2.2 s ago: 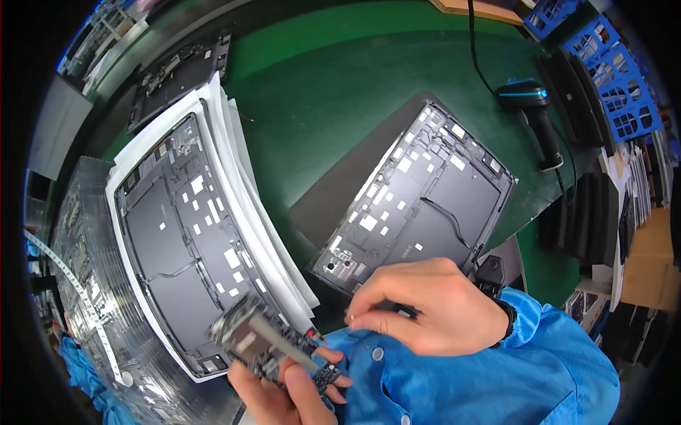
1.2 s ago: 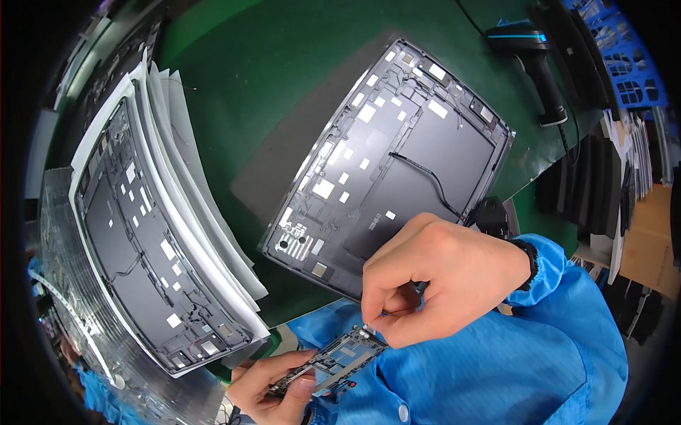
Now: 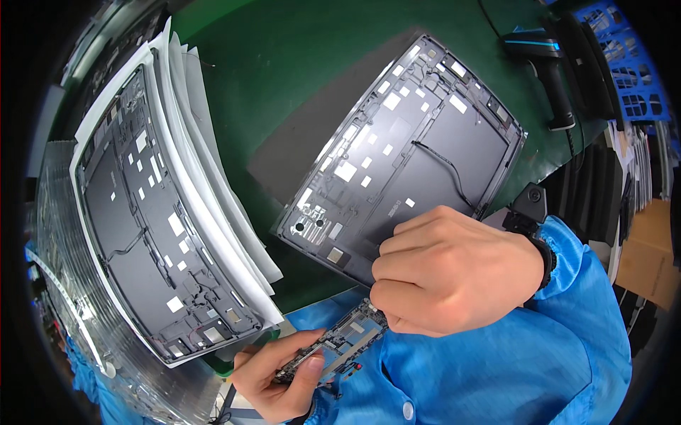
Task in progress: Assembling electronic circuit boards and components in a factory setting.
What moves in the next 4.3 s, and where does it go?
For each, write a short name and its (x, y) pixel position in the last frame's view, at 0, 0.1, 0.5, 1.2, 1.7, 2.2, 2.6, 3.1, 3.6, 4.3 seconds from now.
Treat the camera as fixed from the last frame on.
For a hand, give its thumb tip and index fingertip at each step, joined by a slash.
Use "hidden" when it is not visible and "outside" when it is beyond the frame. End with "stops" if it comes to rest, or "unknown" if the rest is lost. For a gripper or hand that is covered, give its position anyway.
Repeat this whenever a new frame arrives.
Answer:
circuit board: (338, 346) (340, 345) (341, 348) (350, 362) (354, 288) (400, 197) (399, 82) outside hidden hidden
gray tablet back housing: (402, 165) (402, 165) (402, 165) (402, 165) (402, 165) (400, 158) (389, 89) outside hidden hidden
black foam pad: (306, 138) (306, 138) (306, 138) (306, 138) (306, 138) (312, 123) outside outside hidden hidden
tiny camera module: (373, 309) (374, 307) (377, 312) (392, 338) hidden hidden hidden hidden hidden hidden
left hand: (323, 356)/(306, 333) (324, 355)/(306, 333) (326, 358)/(312, 336) (324, 364)/(323, 342) (393, 363)/(305, 271) (390, 297)/(324, 257) (422, 349)/(352, 294) (145, 403)/(136, 410) (113, 347)/(109, 349) (137, 349)/(125, 339)
right hand: (397, 307)/(410, 293) (401, 312)/(412, 291) (404, 306)/(407, 290) (414, 322)/(416, 316) (424, 189)/(419, 185) (488, 113)/(481, 101) (487, 47)/(462, 48) outside (96, 87)/(89, 68) (126, 363)/(111, 341)

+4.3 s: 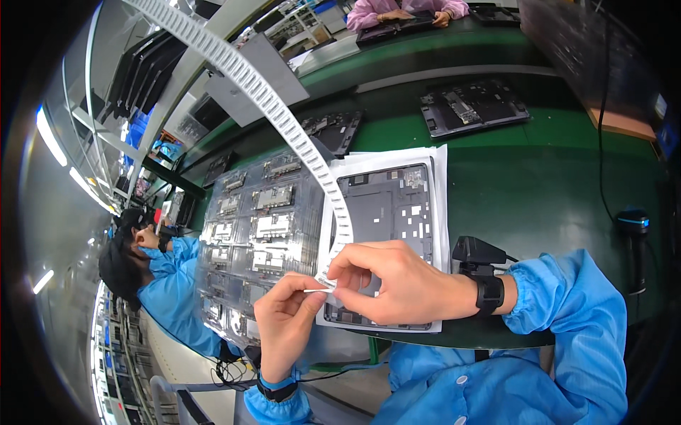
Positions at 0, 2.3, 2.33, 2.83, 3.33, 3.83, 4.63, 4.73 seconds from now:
gray tablet back housing: (385, 223) (516, 304) (523, 308) (545, 283) stops
black and blue barcode scanner: (633, 236) (633, 236) (633, 236) (633, 236) (633, 236) (633, 236) (624, 288) (616, 285)
long white barcode label strip: (277, 117) (308, 122) stops
white foam separator sheet: (438, 212) (438, 212) (438, 212) (415, 241) (413, 215) hidden hidden hidden
small barcode sticker: (327, 285) (602, 216) (601, 222) (625, 251) (558, 306) (568, 301) stops
left hand: (324, 295)/(321, 285) (464, 318)/(473, 306) (472, 322)/(475, 303) (407, 326)/(402, 302) (389, 346)/(368, 342) (275, 340)/(273, 342) (269, 364)/(266, 358) (232, 365)/(231, 360)
right hand: (340, 294)/(341, 279) (630, 262)/(603, 223) (616, 273)/(602, 229) (603, 279)/(619, 266) (563, 316)/(561, 325) (594, 293)/(606, 304) (621, 313)/(618, 296) (616, 313)/(612, 300)

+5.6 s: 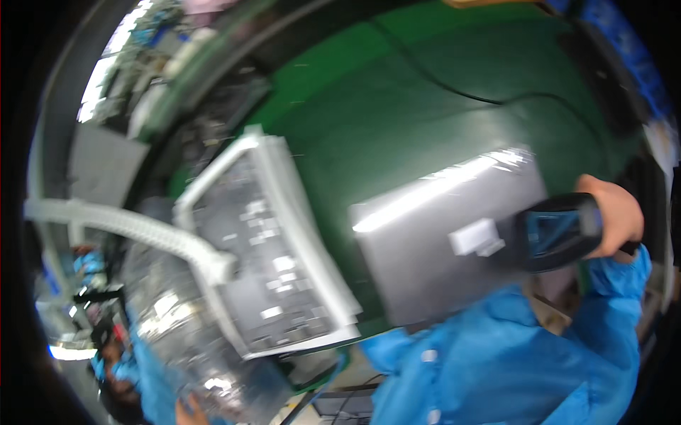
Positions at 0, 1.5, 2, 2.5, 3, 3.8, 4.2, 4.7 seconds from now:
gray tablet back housing: (449, 236) (449, 236) (449, 236) (434, 252) (609, 135) (440, 236) stops
circuit board: hidden (380, 246) (401, 342) (405, 357) (404, 341) (403, 385) (391, 383) (390, 346)
black and blue barcode scanner: (555, 232) (438, 301) (534, 105) (537, 109) stops
left hand: (198, 406)/(185, 397) (329, 288)/(360, 240) (364, 347)/(363, 317) (363, 362)/(379, 344) (365, 341)/(385, 315) (372, 379)/(381, 369) (378, 379)/(374, 366) (392, 350)/(375, 319)
right hand: (561, 256)/(555, 223) (461, 319)/(451, 298) (537, 131)/(546, 134) (488, 294)/(484, 223) (603, 215)/(613, 182) (395, 300)/(415, 291) (390, 297)/(397, 290) (413, 339)/(399, 332)

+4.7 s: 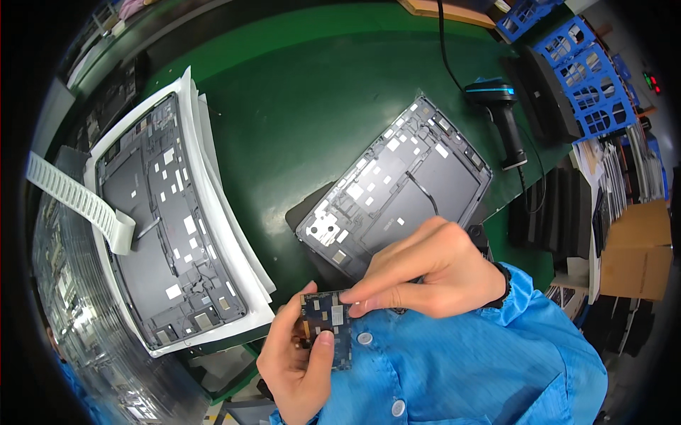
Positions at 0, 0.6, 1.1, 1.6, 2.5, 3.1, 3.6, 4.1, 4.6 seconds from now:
gray tablet back housing: (398, 197) (398, 197) (398, 197) (398, 197) (398, 197) (398, 197) (398, 197) (403, 201) (357, 164)
circuit board: (326, 324) (320, 335) (349, 338) (352, 336) (369, 343) (366, 344) (395, 227) (402, 242) (368, 209)
black foam pad: (305, 212) (305, 212) (305, 212) (305, 212) (305, 212) (305, 212) (305, 212) (316, 222) (286, 121)
tiny camera module: hidden (356, 304) (358, 310) (359, 311) (382, 326) (378, 328) hidden hidden hidden
left hand: (327, 330)/(306, 290) (316, 332)/(322, 296) (354, 339)/(355, 329) (361, 344)/(362, 327) (365, 353)/(366, 335) (369, 352)/(376, 337) (394, 260)/(386, 216) (387, 272)/(360, 226) (371, 281)/(319, 237)
right hand: (367, 308)/(349, 298) (373, 297)/(366, 290) (380, 304)/(379, 301) (377, 304)/(377, 297) (386, 316)/(381, 310) (388, 324)/(382, 320) (448, 189)/(444, 179) (471, 166)/(474, 159) (450, 138)/(437, 127)

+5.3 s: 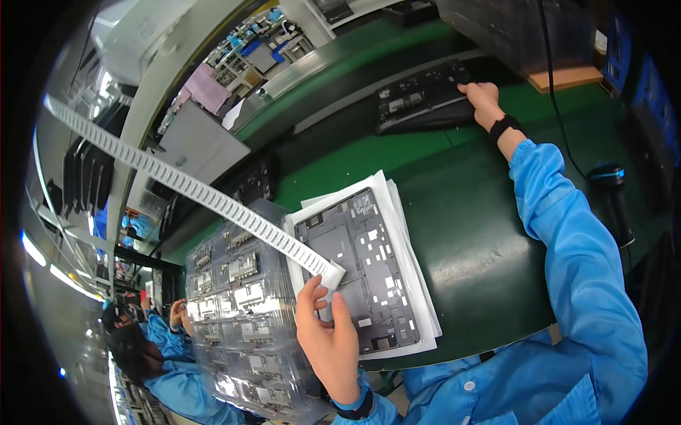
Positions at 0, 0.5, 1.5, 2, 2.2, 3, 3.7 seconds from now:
gray tablet back housing: (424, 93) (405, 98) stops
circuit board: (404, 102) (380, 111) stops
black foam pad: (428, 120) (415, 128) stops
long white barcode label strip: (202, 193) (213, 193) (226, 225) (298, 245) (264, 274) (146, 227) (264, 229)
curled piece of label backing paper: hidden hidden hidden (409, 415) (357, 388) hidden hidden
left hand: (335, 297)/(320, 282) (318, 300)/(304, 296) (368, 339)/(341, 332) (408, 406)/(406, 404) (350, 388)/(356, 389) (404, 395)/(385, 376) (363, 368)/(356, 363)
right hand: (457, 84)/(462, 88) (338, 208)/(341, 207) (359, 338)/(348, 329) (358, 331)/(362, 323) (374, 353)/(372, 348) (409, 400)/(409, 393) (373, 369)/(363, 363)

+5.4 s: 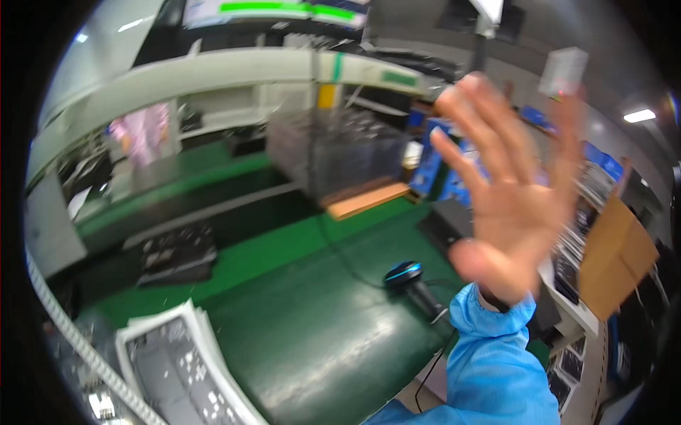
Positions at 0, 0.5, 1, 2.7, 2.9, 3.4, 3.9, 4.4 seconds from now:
black foam pad: (452, 218) (472, 230) (465, 220) outside outside outside outside hidden
black and blue barcode scanner: (410, 284) (410, 284) (410, 284) (410, 284) (410, 284) (410, 284) (415, 273) (421, 304)
white foam separator sheet: (213, 361) hidden hidden (209, 401) outside hidden hidden hidden
small barcode sticker: (563, 72) hidden hidden (352, 383) stops
right hand: (462, 273)/(559, 87) (470, 254)/(495, 218) (476, 273)/(496, 218) (356, 383)/(359, 389) (358, 379)/(363, 387) (360, 382)/(373, 387) (419, 287)/(429, 279) (442, 325)/(427, 298)

